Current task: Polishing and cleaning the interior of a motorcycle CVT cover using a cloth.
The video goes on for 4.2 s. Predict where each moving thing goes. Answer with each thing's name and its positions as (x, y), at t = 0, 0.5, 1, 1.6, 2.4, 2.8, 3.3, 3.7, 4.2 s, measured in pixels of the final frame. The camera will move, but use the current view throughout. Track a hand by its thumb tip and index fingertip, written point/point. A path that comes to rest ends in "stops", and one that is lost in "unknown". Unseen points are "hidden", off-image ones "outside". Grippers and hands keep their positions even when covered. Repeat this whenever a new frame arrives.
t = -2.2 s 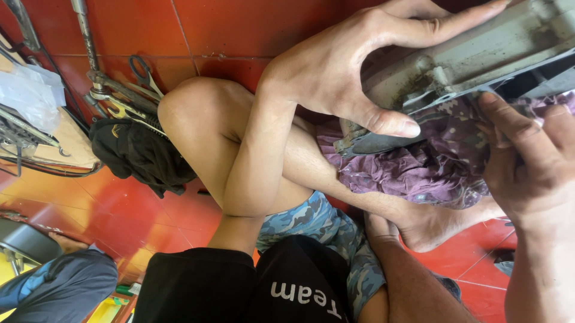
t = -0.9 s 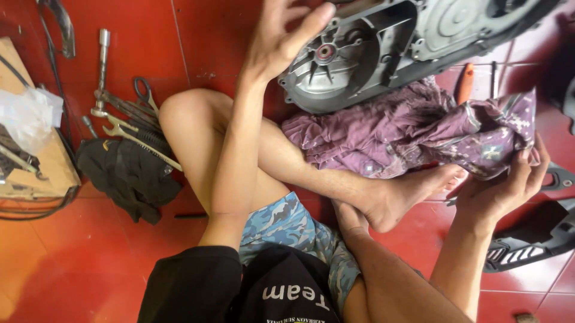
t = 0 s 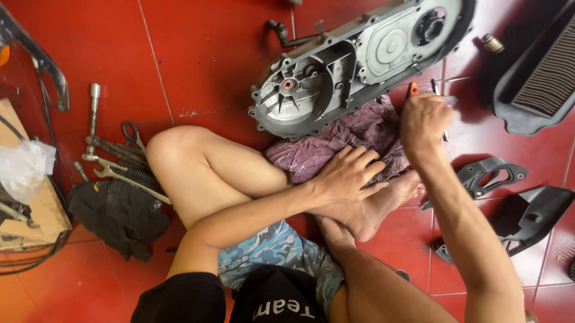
purple patterned cloth: (355, 142) (353, 140) (375, 135) (362, 140) (374, 145) (352, 140) (386, 131) (392, 145) (361, 121)
small clear tool with red tip: hidden hidden hidden (436, 199) (509, 156) (508, 122) stops
left hand: (384, 185)/(380, 166) (381, 177)/(378, 166) (380, 170)/(382, 161) (394, 154)/(395, 142) (383, 138)/(393, 121) (444, 119)/(454, 107) (568, 184)/(552, 173) (363, 139)/(367, 126) (240, 83)/(236, 69)
right hand: (425, 102)/(434, 99) (418, 119)/(425, 109) (440, 137)/(446, 115) (420, 185)/(438, 158) (506, 172)/(538, 166) (395, 152)/(412, 136) (414, 159)/(425, 145) (413, 135)/(415, 122) (347, 93)/(343, 85)

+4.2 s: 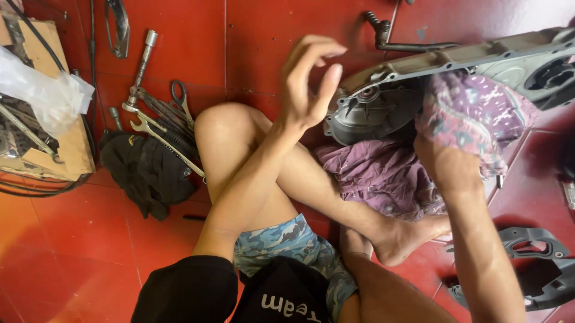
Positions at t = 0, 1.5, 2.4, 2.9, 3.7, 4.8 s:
grey metal CVT cover: (458, 85) (445, 71) (436, 71) (435, 69) (432, 69) (429, 69)
purple patterned cloth: (431, 148) (429, 137) (430, 133) (430, 132) (428, 130) (424, 132)
left hand: (341, 70)/(343, 54) (385, 70)/(395, 52) (381, 73)/(390, 55) stops
right hand: (429, 115)/(428, 106) (438, 86)/(427, 81) (398, 113)/(391, 96) (389, 107)/(389, 103) (401, 99)/(398, 104) (405, 129)/(393, 124)

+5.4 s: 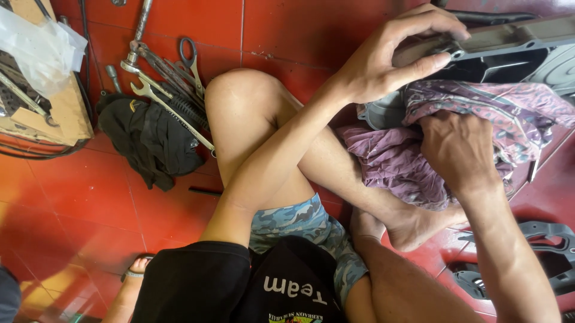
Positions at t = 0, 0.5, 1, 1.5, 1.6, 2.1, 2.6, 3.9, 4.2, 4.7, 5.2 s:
grey metal CVT cover: (499, 63) (492, 63) (492, 63) (493, 63) (494, 51) (488, 56) (468, 56) (461, 47) (456, 48) (454, 55) (446, 54)
purple patterned cloth: (463, 130) (457, 141) (463, 136) (468, 134) (469, 131) (466, 131) (445, 150) (449, 131) (451, 136) (435, 142) (442, 144)
left hand: (445, 62)/(464, 42) (445, 63)/(462, 43) (445, 64)/(462, 45) (446, 60)/(458, 35) (450, 50)/(448, 13) (422, 45)/(415, 17) (421, 43)/(412, 21) (426, 41)/(418, 25) (426, 41)/(417, 27) (420, 42)/(410, 26) (417, 40)/(408, 29)
right hand: (431, 120)/(426, 123) (482, 142)/(470, 119) (423, 119)/(417, 103) (417, 116)/(417, 101) (415, 113)/(411, 86) (400, 121)/(402, 102) (474, 139)/(472, 130) (431, 109)/(433, 88) (426, 117)/(406, 97) (434, 136)/(429, 114) (475, 125)/(476, 112)

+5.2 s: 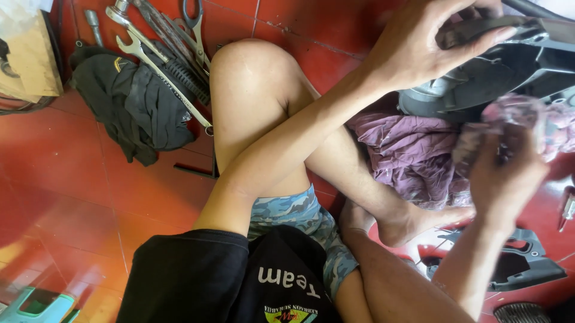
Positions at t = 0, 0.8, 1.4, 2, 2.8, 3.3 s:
grey metal CVT cover: (530, 63) (528, 69) (530, 66) (526, 60) (522, 60) (496, 53)
purple patterned cloth: (458, 148) (456, 149) (457, 150) (459, 143) (467, 139) (452, 138)
left hand: (501, 39)/(495, 23) (494, 39)/(488, 26) (496, 39)/(490, 23) (501, 41)/(493, 19) (498, 45)/(497, 15) (494, 44)/(487, 13)
right hand: (496, 135)/(501, 123) (472, 149)/(459, 122) (462, 133)/(452, 113) (459, 100)/(456, 96) (437, 115)/(435, 95) (466, 118)/(463, 96)

